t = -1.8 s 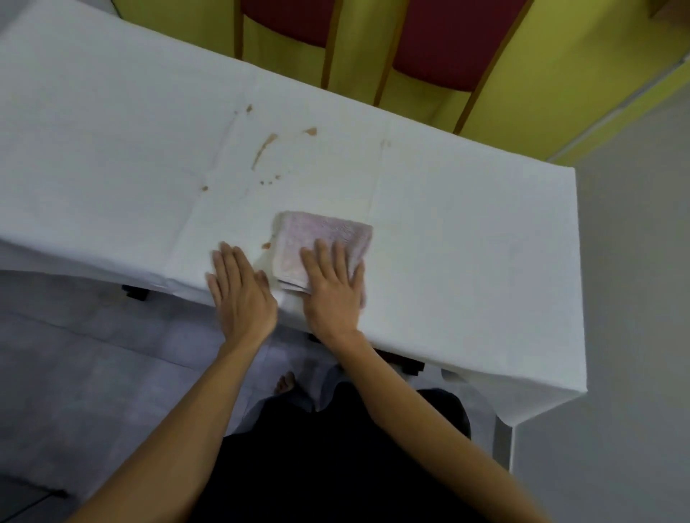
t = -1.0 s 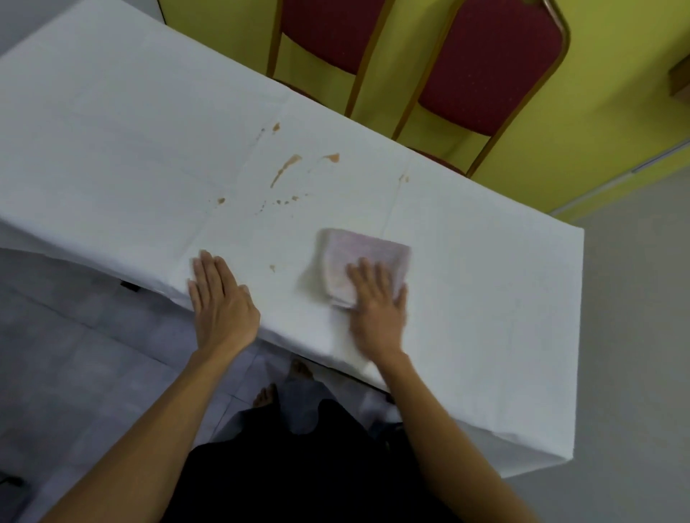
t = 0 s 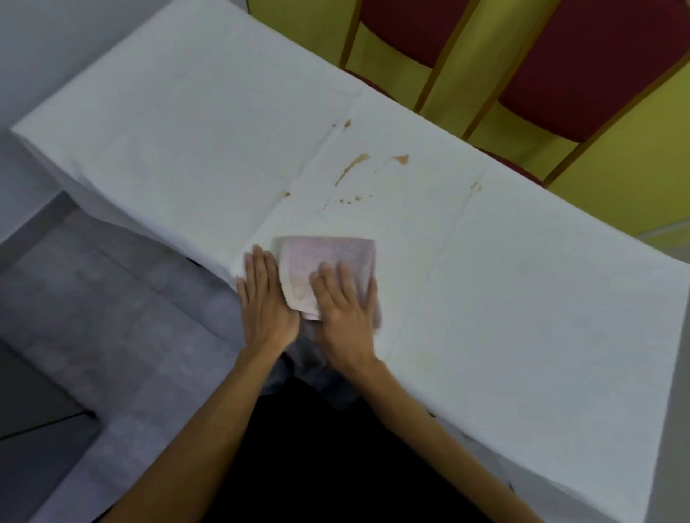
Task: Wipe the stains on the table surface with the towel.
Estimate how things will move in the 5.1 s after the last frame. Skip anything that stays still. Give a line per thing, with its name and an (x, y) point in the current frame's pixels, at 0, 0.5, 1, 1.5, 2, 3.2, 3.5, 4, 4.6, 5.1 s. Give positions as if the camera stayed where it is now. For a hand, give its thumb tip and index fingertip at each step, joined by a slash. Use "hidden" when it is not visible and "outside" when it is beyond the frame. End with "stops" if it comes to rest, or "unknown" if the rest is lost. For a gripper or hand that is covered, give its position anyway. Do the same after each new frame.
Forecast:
folded pink towel: (329, 277) (303, 252) (276, 207) (277, 193) (318, 185) (351, 143) (370, 123) (401, 125) (431, 154) (515, 198)
left hand: (287, 285)/(261, 253) (229, 207)/(208, 186) (225, 204)/(200, 180) (225, 207)/(199, 179) (239, 143)/(223, 127) (267, 130)/(253, 97) (274, 129)/(264, 106) (275, 130)/(264, 107) (274, 133)/(263, 111) (382, 160)/(379, 135)
right hand: (313, 316)/(319, 281) (296, 289)/(291, 246) (272, 234)/(264, 202) (273, 220)/(269, 192) (307, 212)/(308, 180) (328, 163)/(331, 134) (343, 142)/(352, 111) (390, 151)/(387, 118) (416, 182)/(418, 147) (495, 220)/(513, 191)

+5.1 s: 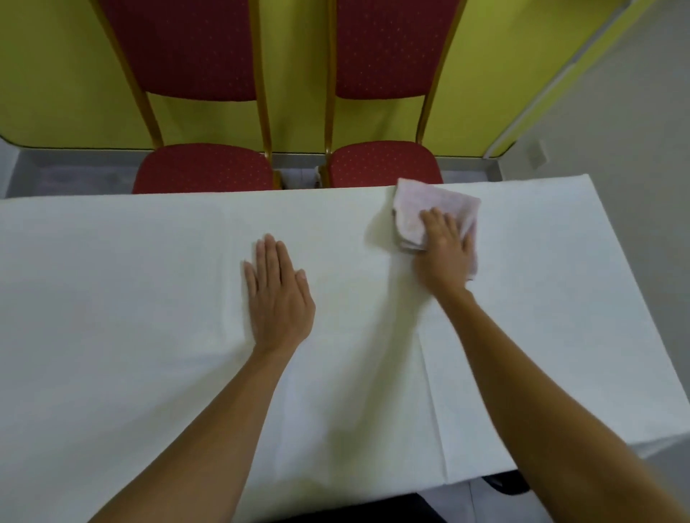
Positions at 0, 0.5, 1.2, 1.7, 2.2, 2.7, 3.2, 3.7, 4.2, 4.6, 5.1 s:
folded pink towel: (437, 220) (403, 213) (436, 210) (528, 207) (572, 212) (545, 207) (570, 209) (512, 278) (384, 311) (396, 313) (393, 302)
left hand: (295, 273)/(272, 246) (296, 272)/(273, 245) (379, 260)/(368, 220) (411, 257)/(390, 230) (414, 257)/(391, 229) (413, 258)/(392, 229) (413, 258)/(391, 229) (381, 275)/(372, 239) (233, 392)/(203, 363) (193, 414)/(153, 400) (169, 410)/(118, 393)
right hand: (434, 252)/(430, 213) (401, 240)/(394, 205) (431, 242)/(431, 199) (503, 231)/(503, 208) (546, 234)/(551, 207) (522, 231)/(525, 203) (543, 230)/(549, 203) (503, 314)/(488, 285) (382, 346)/(367, 311) (284, 388)/(268, 347) (344, 307)/(388, 274)

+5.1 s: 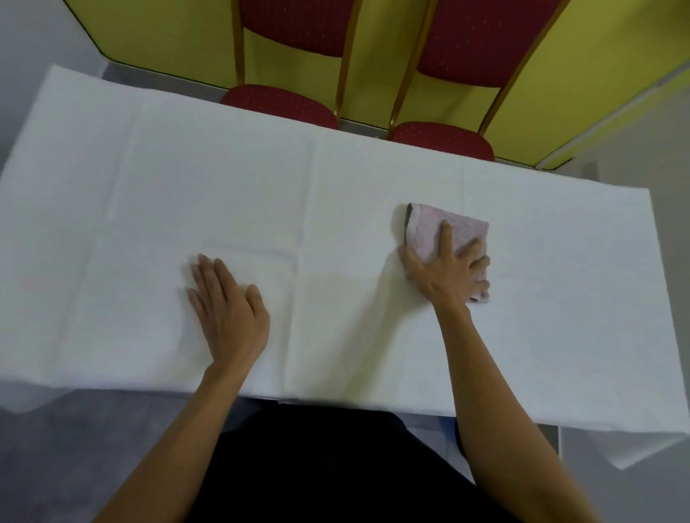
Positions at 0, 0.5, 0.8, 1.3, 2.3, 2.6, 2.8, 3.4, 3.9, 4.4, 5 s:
folded pink towel: (447, 250) (362, 239) (261, 244) (217, 223) (160, 140) (124, 182) (133, 218) (224, 230) (292, 189) (299, 283) (382, 230)
left hand: (245, 289)/(209, 263) (155, 266)/(114, 245) (131, 262)/(91, 239) (54, 271)/(17, 255) (42, 282)/(5, 258) (44, 282)/(5, 259) (45, 283)/(9, 260) (174, 274)/(143, 255) (256, 308)/(222, 285) (246, 323)/(211, 299) (321, 276)/(295, 251)
right hand: (404, 245)/(446, 228) (338, 251)/(345, 233) (258, 275)/(251, 254) (201, 245)/(210, 224) (164, 164)/(153, 141) (136, 213)/(120, 187) (149, 250)/(132, 231) (216, 275)/(231, 238) (334, 210)/(318, 182) (341, 298)/(325, 275) (410, 261)/(393, 228)

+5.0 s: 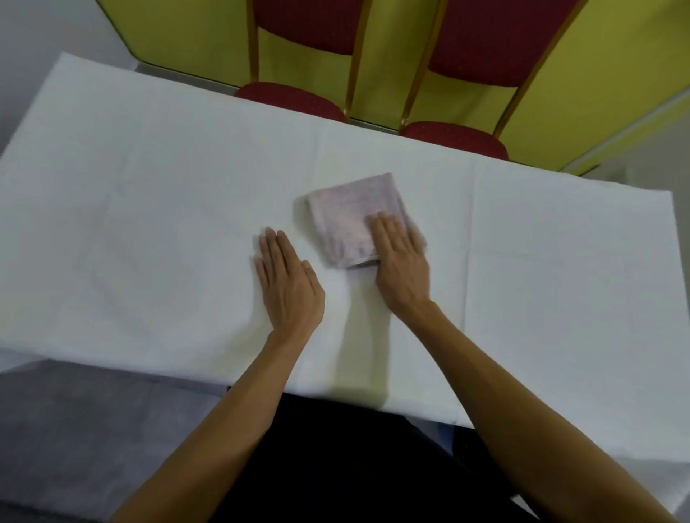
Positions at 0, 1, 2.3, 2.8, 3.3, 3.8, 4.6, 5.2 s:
folded pink towel: (363, 220) (516, 255) (503, 323) (396, 356) (351, 307) (330, 351) (565, 390) (672, 412)
left hand: (298, 264)/(274, 237) (337, 256)/(321, 227) (336, 260)/(317, 230) (285, 325)/(262, 294) (198, 365)/(171, 338) (179, 367)/(156, 339) (369, 362)/(348, 323) (504, 394)/(487, 350)
right hand: (394, 255)/(378, 219) (484, 260)/(499, 234) (486, 348)/(489, 308) (388, 393)/(378, 348) (333, 324)/(320, 280) (325, 391)/(297, 357) (544, 421)/(534, 369) (641, 436)/(640, 384)

